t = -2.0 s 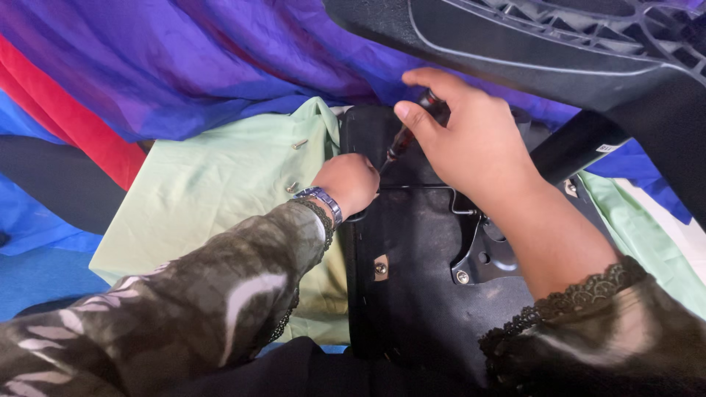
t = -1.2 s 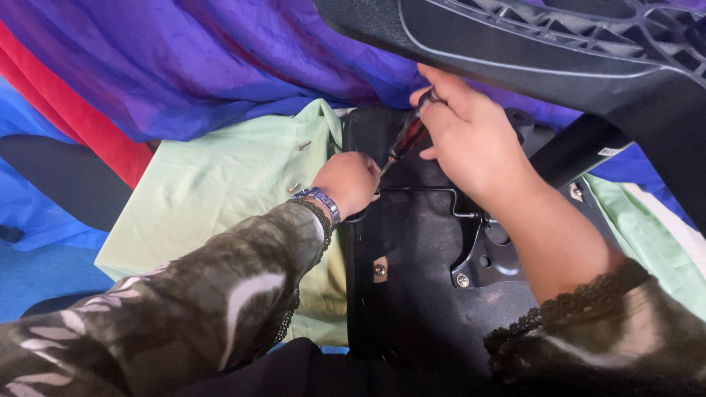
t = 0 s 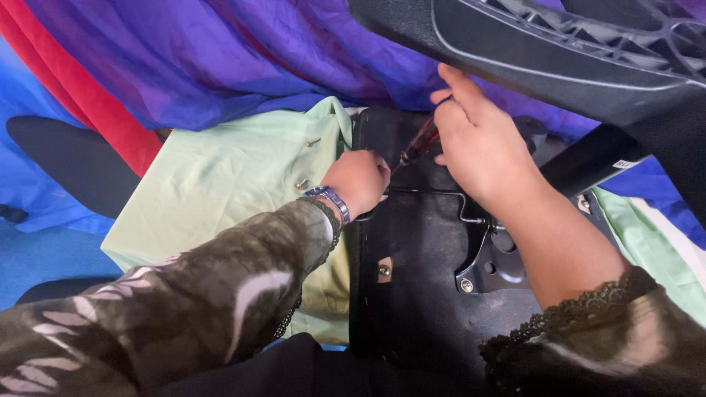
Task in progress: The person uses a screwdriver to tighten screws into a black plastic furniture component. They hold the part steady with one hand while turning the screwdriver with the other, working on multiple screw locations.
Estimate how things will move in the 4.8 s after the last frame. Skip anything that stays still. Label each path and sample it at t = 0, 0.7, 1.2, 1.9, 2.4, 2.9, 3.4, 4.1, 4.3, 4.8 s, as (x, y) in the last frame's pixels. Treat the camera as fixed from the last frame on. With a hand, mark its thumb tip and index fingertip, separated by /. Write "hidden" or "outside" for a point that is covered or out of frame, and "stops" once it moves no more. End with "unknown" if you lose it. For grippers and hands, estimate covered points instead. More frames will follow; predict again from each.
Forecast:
left hand: (381, 169)/(382, 176) (383, 169)/(388, 174) (379, 168)/(378, 176) (387, 167)/(389, 173) (384, 170)/(388, 177) (387, 170)/(389, 182) (389, 180)/(377, 185) (409, 175)/(387, 174) (407, 175)/(385, 174) (402, 174)/(387, 176)
right hand: (437, 96)/(436, 61) (421, 97)/(411, 92) (441, 102)/(425, 96) (430, 88)/(433, 56) (429, 91)/(439, 59) (426, 106)/(449, 89) (434, 116)/(448, 84) (427, 102)/(434, 63) (426, 111)/(442, 93) (434, 102)/(443, 82)

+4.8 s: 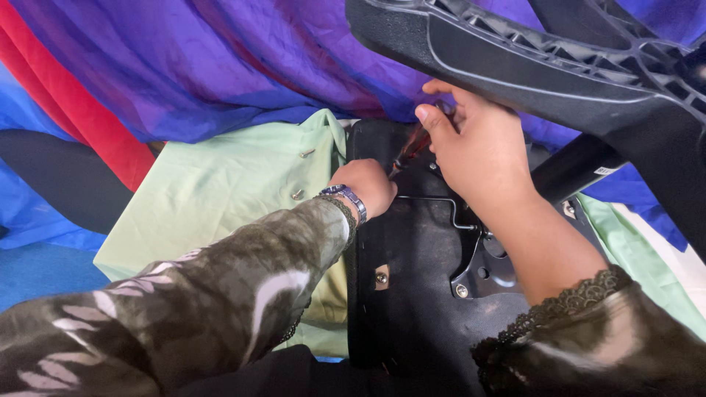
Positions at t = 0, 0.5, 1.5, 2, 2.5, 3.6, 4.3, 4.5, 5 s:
right hand: (420, 115)/(428, 96) (407, 118)/(413, 99) (413, 128)/(418, 107) (427, 123)/(431, 96) (412, 118)/(423, 98) (431, 105)/(432, 88) (401, 116)/(415, 98) (424, 114)/(438, 112) (401, 119)/(413, 101)

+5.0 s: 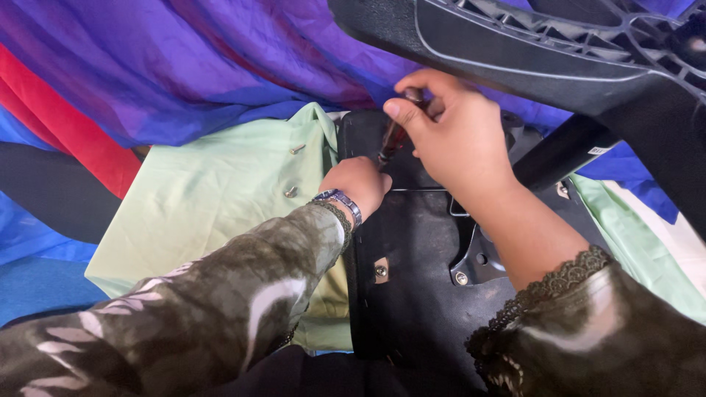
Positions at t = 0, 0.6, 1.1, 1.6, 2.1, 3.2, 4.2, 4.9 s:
screwdriver with red and black handle: (394, 137) (406, 141) (406, 134) (416, 140) (413, 136) (415, 139) stops
left hand: (384, 177)/(368, 183) (386, 179)/(368, 185) (388, 180)/(364, 185) (372, 183)/(372, 178) (369, 196)/(362, 190) (371, 190)/(374, 187) stops
right hand: (391, 110)/(403, 91) (406, 117)/(427, 103) (421, 123)/(408, 84) (420, 116)/(428, 87) (422, 109)/(426, 89) (416, 102)/(428, 77) (423, 123)/(440, 101) (424, 111)/(432, 112)

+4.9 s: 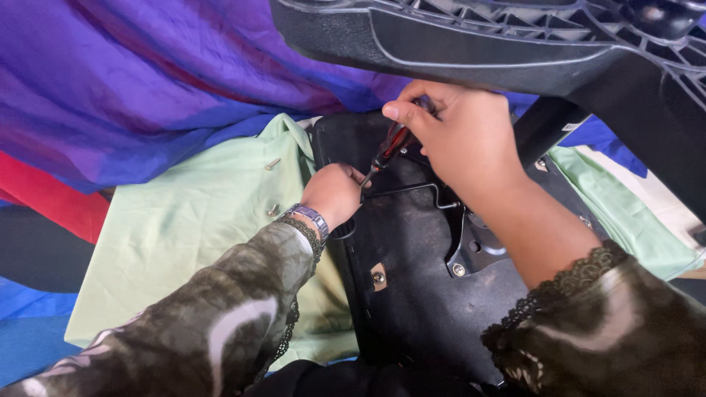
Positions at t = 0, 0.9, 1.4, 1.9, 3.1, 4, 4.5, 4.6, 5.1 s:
screwdriver with red and black handle: (393, 141) (382, 137) (386, 144) (389, 151) (385, 146) (382, 152) (388, 149) (385, 152) (386, 147)
right hand: (392, 111)/(400, 110) (380, 111)/(381, 95) (384, 125)/(385, 110) (393, 141)/(390, 122) (393, 134)/(384, 102) (388, 142)/(390, 119) (399, 136)/(394, 105) (385, 138)/(384, 95) (389, 136)/(392, 105)

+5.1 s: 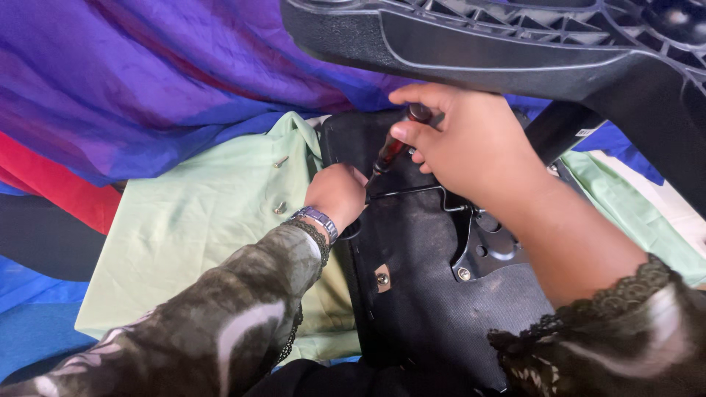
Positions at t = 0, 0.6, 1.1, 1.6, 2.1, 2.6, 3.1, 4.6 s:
right hand: (395, 136)/(398, 104) (389, 131)/(397, 119) (394, 128)/(402, 117) (387, 124)/(408, 117) (383, 128)/(381, 98) (387, 130)/(382, 95) (385, 123)/(376, 99) (369, 135)/(376, 121)

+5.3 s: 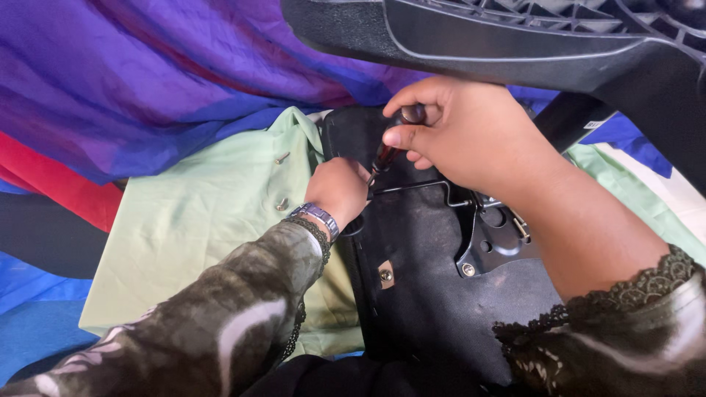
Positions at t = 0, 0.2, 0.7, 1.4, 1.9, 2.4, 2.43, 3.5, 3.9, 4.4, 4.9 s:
screwdriver with red and black handle: (387, 150) (388, 150) (389, 147) (394, 144) (396, 151) (391, 150) (390, 151) (397, 155) (403, 151) (397, 151) (394, 148)
right hand: (387, 137)/(390, 117) (380, 132)/(394, 113) (397, 132)/(386, 110) (404, 138)/(396, 96) (391, 133)/(417, 120) (407, 145)/(403, 118) (405, 146)/(402, 121) (388, 138)/(437, 147) (411, 141)/(410, 124) (396, 136)/(406, 131) (406, 143)/(407, 117)

